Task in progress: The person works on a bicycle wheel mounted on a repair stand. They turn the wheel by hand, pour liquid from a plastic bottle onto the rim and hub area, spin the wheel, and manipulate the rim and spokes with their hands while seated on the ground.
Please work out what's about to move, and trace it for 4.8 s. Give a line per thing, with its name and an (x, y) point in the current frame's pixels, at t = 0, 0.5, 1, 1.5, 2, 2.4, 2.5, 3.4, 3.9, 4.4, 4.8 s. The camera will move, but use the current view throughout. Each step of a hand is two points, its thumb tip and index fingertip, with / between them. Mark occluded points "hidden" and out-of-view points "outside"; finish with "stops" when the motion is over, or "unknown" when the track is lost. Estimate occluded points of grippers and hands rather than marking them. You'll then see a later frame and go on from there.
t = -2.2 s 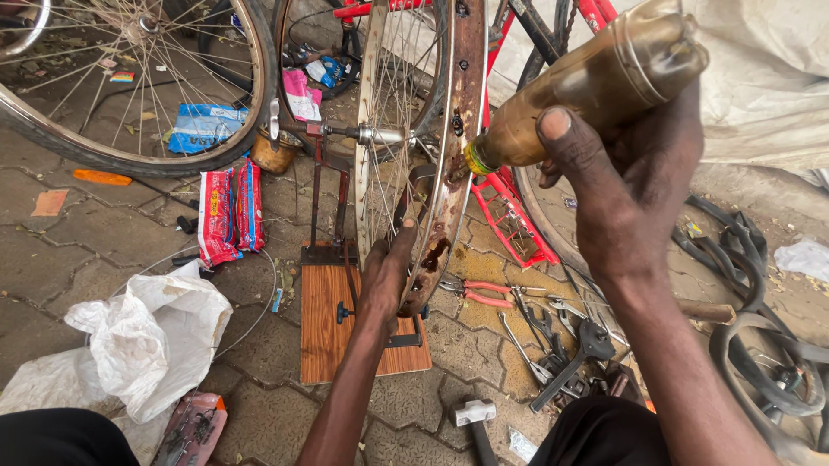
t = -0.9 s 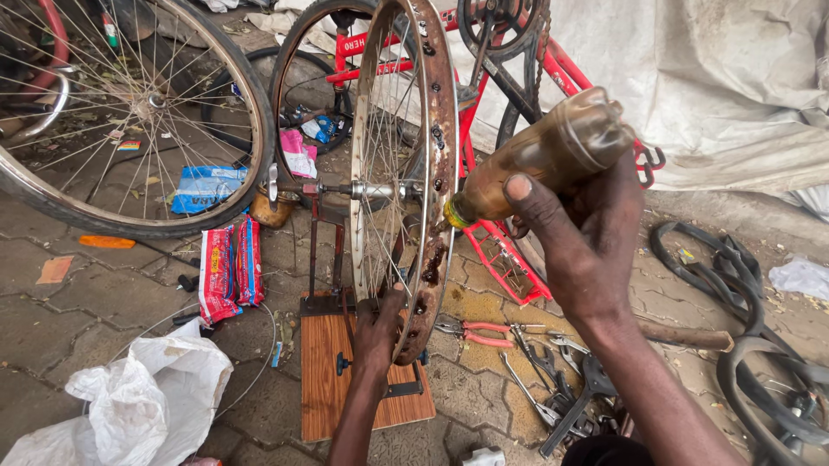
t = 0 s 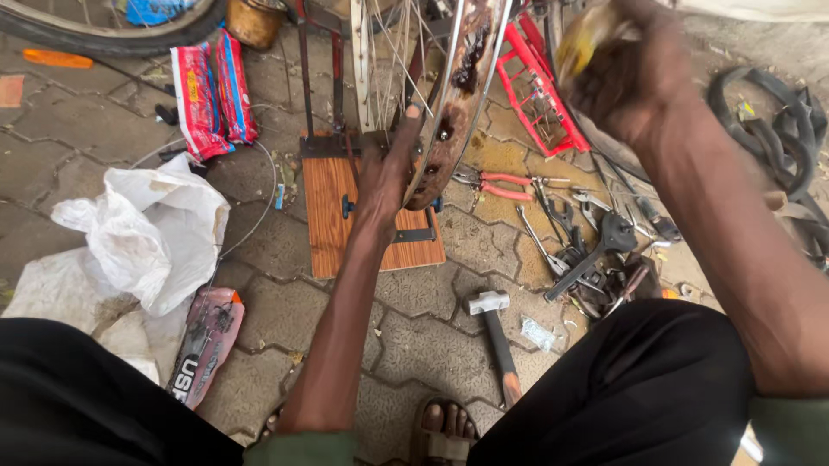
rusty spoked bicycle wheel: (434, 71) (439, 67) (433, 82) (427, 95) (447, 63) (433, 97) (426, 106) (431, 144) stops
plastic oil bottle with yellow cap: (589, 41) (498, 243) (500, 225) (514, 217) stops
left hand: (412, 121)/(390, 128) (366, 89)/(337, 75) unknown
right hand: (620, 2)/(575, 35) (493, 262)/(495, 231) (470, 234)/(479, 207) (471, 258)/(472, 236) (483, 247)/(488, 229) (549, 262)/(551, 257) (561, 273)/(563, 270) (571, 347)/(569, 339) (561, 330)/(561, 325) (588, 359)/(590, 351) (619, 349)/(648, 346)

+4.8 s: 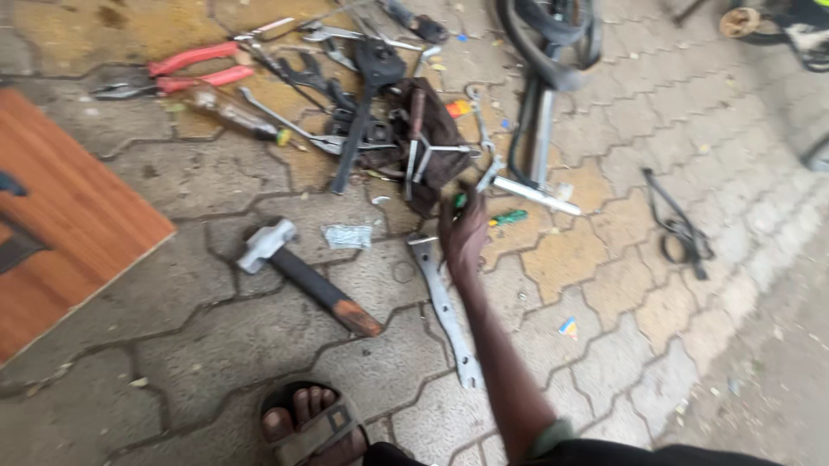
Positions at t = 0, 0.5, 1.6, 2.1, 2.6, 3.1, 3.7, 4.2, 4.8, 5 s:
dark brown rag: (425, 142) (492, 117) (430, 161) (499, 171) (486, 174) stops
round silver spoke wrench: hidden hidden hidden hidden hidden hidden hidden (176, 146) (125, 151) (126, 155)
left hand: (379, 407)/(366, 408) (373, 401)/(363, 401) (207, 263)/(215, 260) outside/(1, 248) outside unknown
right hand: (443, 192)/(465, 173) (546, 76)/(538, 89) (326, 203)/(335, 162) (469, 179)/(479, 152) (393, 180)/(409, 142) (375, 166)/(362, 139) (369, 140)/(376, 134) (169, 186)/(166, 160) (113, 201)/(107, 167) (114, 207)/(110, 170)

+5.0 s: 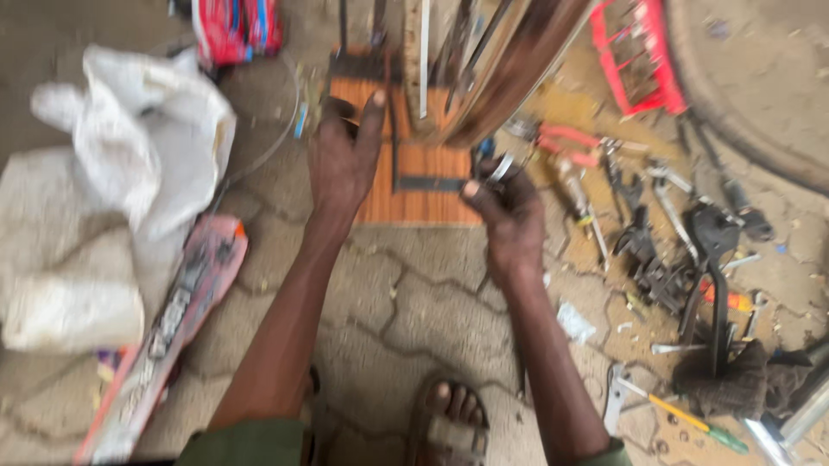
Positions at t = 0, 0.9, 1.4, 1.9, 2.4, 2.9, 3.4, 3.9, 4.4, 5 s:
rusty spoked bicycle wheel: (490, 62) (490, 62) (490, 62) (490, 62) (490, 62) (490, 62) (490, 62) (490, 62) outside outside
left hand: (380, 100)/(360, 129) (371, 115)/(367, 141) (378, 137)/(377, 143) (374, 131)/(365, 170) (370, 135)/(372, 140) (377, 129)/(371, 167) (368, 128)/(371, 155) (382, 140)/(376, 141) (454, 246)/(432, 129) (444, 197)/(434, 139)
right hand: (468, 189)/(483, 168) (472, 194)/(484, 174) (469, 194)/(480, 174) (467, 193)/(478, 174) (466, 198)/(480, 173) (464, 202)/(481, 171) (464, 205)/(478, 175) (464, 203)/(478, 176) (468, 200)/(480, 172) (470, 192)/(484, 164)

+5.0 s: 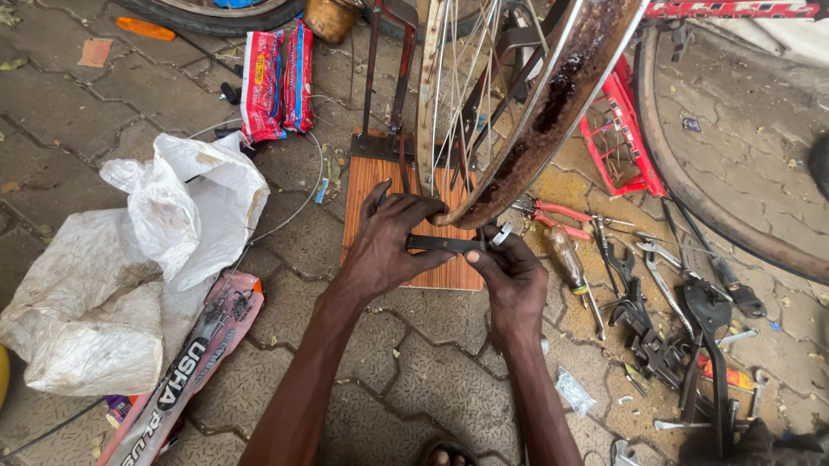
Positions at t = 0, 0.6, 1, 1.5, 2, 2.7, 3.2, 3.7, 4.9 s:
rusty spoked bicycle wheel: (518, 97) (527, 72) (520, 77) (534, 35) outside (519, 3) outside outside outside
round silver spoke wrench: (501, 234) (509, 232) (504, 238) (496, 251) (549, 248) (564, 180) (601, 190) (593, 138) (589, 46)
left hand: (447, 261)/(439, 208) (430, 224)/(435, 205) (428, 246)/(432, 204) (425, 155)/(398, 68) (466, 177)/(466, 110) (462, 166)/(435, 136) (479, 130)/(452, 128) (485, 138)/(457, 132) (424, 145)/(408, 144)
right hand: (472, 257)/(484, 232) (479, 252)/(490, 234) (475, 259)/(488, 234) (482, 265)/(480, 252) (535, 260)/(521, 255) (536, 203)/(636, 132) (568, 191)/(604, 156) (567, 157)/(612, 114) (572, 82)/(605, 62)

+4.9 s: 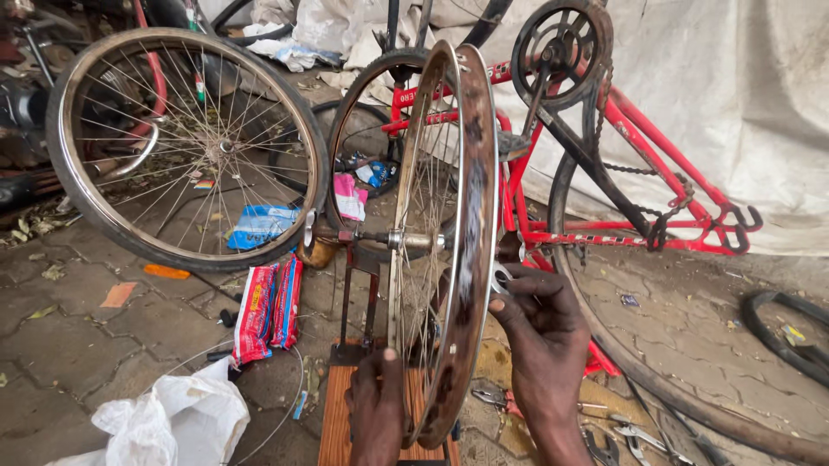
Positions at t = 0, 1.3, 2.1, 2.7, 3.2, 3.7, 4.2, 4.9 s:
rusty spoked bicycle wheel: (443, 241) (444, 245) (442, 244) (441, 240) (447, 241) (449, 240) (449, 241) (466, 256)
left hand: (393, 348)/(381, 344) (426, 360)/(403, 359) (428, 363)/(418, 353) (423, 369)/(429, 356) (433, 369)/(432, 354) (433, 366)/(430, 351) (432, 358)/(432, 350) (510, 307)/(432, 236)
right hand: (495, 303)/(514, 289) (495, 309)/(506, 292) (492, 302)/(509, 282) (460, 278)/(449, 267) (465, 261)/(461, 232) (459, 226)/(450, 219) (434, 226)/(485, 212) (557, 233)/(526, 191)

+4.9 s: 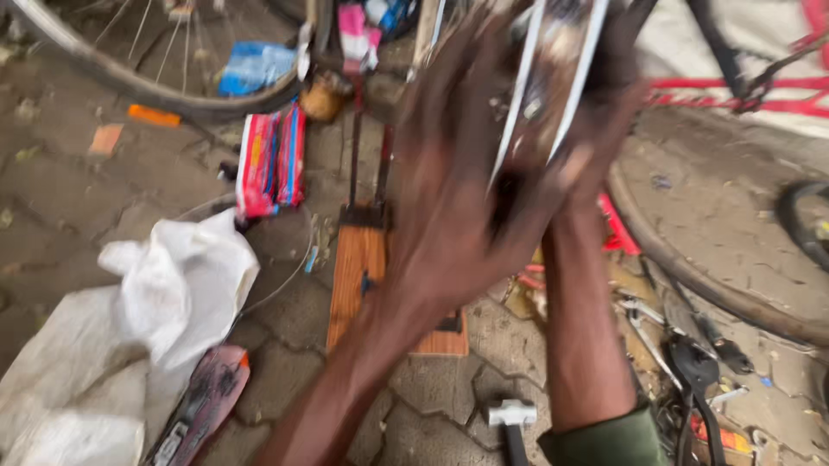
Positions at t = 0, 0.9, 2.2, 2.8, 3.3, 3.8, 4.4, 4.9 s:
rusty spoked bicycle wheel: (512, 97) (501, 83) (496, 59) (496, 63) (500, 63) (495, 67) stops
left hand: (564, 162)/(475, 56) (583, 85)/outside (558, 97)/outside (567, 81)/outside (582, 49)/outside (593, 45)/outside (588, 34)/outside (594, 38)/outside
right hand: (642, 70)/(606, 9) (563, 23)/outside (506, 53)/(499, 15) (524, 37)/outside (533, 41)/outside (556, 14)/outside (561, 11)/outside outside

